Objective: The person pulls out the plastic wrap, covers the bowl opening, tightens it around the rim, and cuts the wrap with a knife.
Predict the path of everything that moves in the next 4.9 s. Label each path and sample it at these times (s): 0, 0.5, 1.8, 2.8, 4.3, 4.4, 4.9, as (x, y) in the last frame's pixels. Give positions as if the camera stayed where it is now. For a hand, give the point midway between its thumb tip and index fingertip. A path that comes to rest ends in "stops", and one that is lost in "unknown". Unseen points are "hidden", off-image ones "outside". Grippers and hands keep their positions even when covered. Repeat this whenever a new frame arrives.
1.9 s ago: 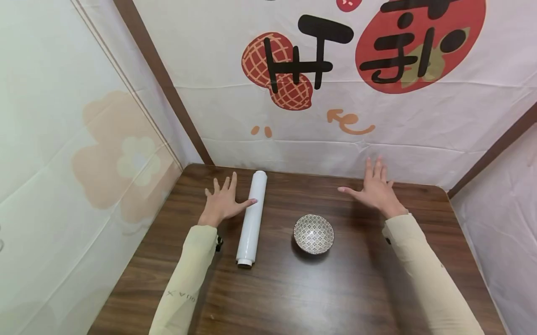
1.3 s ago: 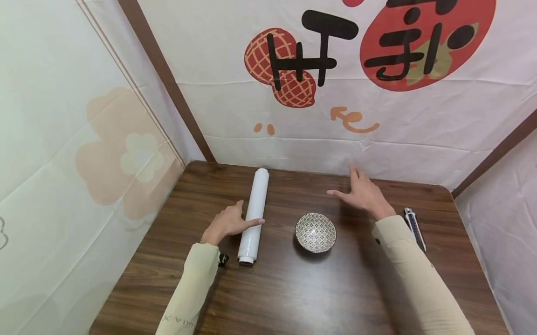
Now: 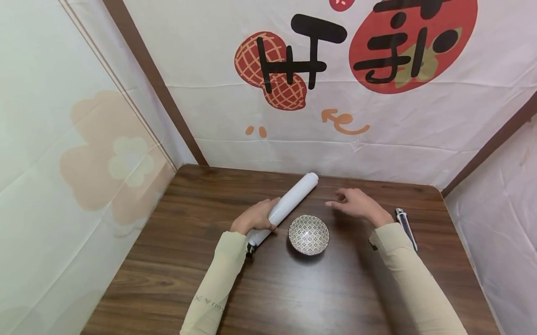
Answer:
white roll of plastic wrap: (284, 207) (283, 205) (308, 203) (313, 205) stops
left hand: (267, 213) (249, 226) (259, 205) (263, 198) (280, 203) (281, 203) (291, 200)
right hand: (319, 198) (310, 183) (341, 203) (341, 204) (306, 204) stops

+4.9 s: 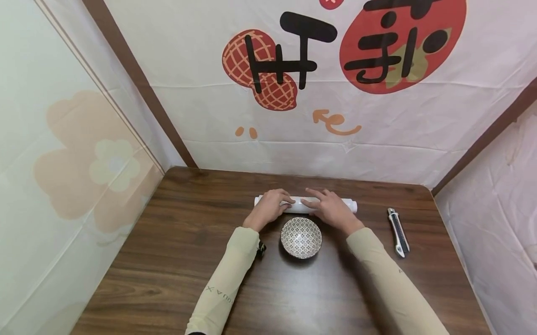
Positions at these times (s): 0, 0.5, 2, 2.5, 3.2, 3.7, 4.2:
left hand: (283, 203) (282, 204) (276, 201) (274, 200) (269, 202) (263, 198) (262, 194)
right hand: (294, 207) (318, 203) (332, 204) (336, 205) (334, 206) (334, 203) (336, 201)

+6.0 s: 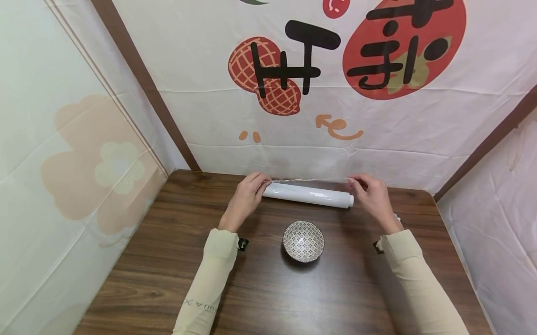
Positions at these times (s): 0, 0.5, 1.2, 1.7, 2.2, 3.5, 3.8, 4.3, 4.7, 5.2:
left hand: (260, 184) (258, 182) (255, 175) (253, 171) (252, 170) (253, 211) (253, 236) (249, 269) (248, 279) (253, 275)
right hand: (337, 180) (339, 174) (344, 169) (348, 164) (354, 159) (359, 205) (357, 230) (350, 267) (345, 282) (326, 286)

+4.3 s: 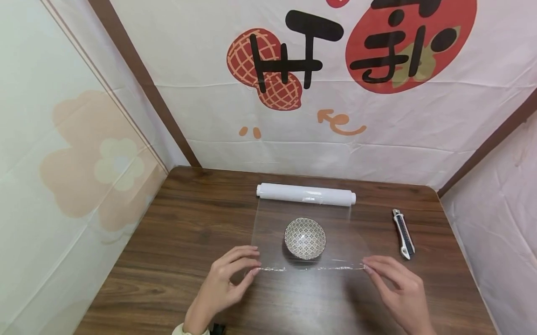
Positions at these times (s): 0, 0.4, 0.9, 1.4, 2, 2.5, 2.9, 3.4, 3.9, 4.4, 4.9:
left hand: (249, 268) (249, 278) (254, 274) (257, 257) (274, 230) (274, 229) (275, 224) (270, 227) (274, 231) (276, 229) (284, 243)
right hand: (352, 266) (347, 281) (328, 284) (326, 274) (318, 240) (312, 232) (311, 229) (311, 228) (310, 226) (312, 226) (301, 240)

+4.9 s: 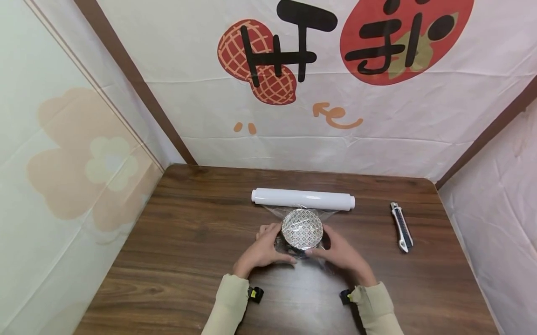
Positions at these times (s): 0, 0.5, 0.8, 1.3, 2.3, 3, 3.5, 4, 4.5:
left hand: (282, 240) (271, 238) (274, 239) (265, 236) (267, 223) (274, 221) (272, 225) (274, 224) (276, 228)
right hand: (299, 236) (309, 236) (311, 239) (316, 247) (315, 231) (305, 224) stops

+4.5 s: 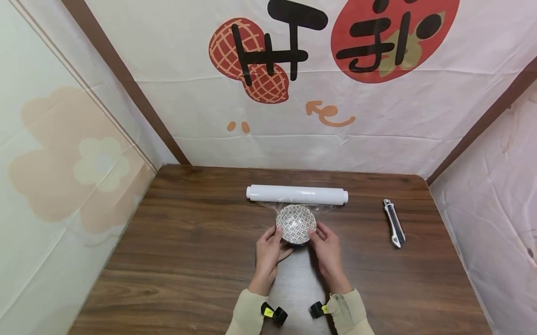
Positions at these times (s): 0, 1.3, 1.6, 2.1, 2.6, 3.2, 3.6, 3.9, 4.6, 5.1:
white roll of plastic wrap: (297, 195) (297, 195) (296, 194) (297, 193) (297, 196) (305, 207) (306, 215) (310, 225) (309, 230) (316, 233)
small patterned bowl: (296, 224) (295, 222) (294, 223) (295, 223) (294, 224) (288, 227) (283, 229) (282, 230) (280, 230) (277, 231)
left hand: (270, 226) (269, 225) (271, 224) (271, 224) (269, 224) (263, 222) (261, 220) (261, 219) (260, 223) (257, 221)
right hand: (302, 225) (308, 200) (302, 185) (291, 190) (294, 195) (302, 207) (305, 216) (308, 227) (292, 220) (302, 222)

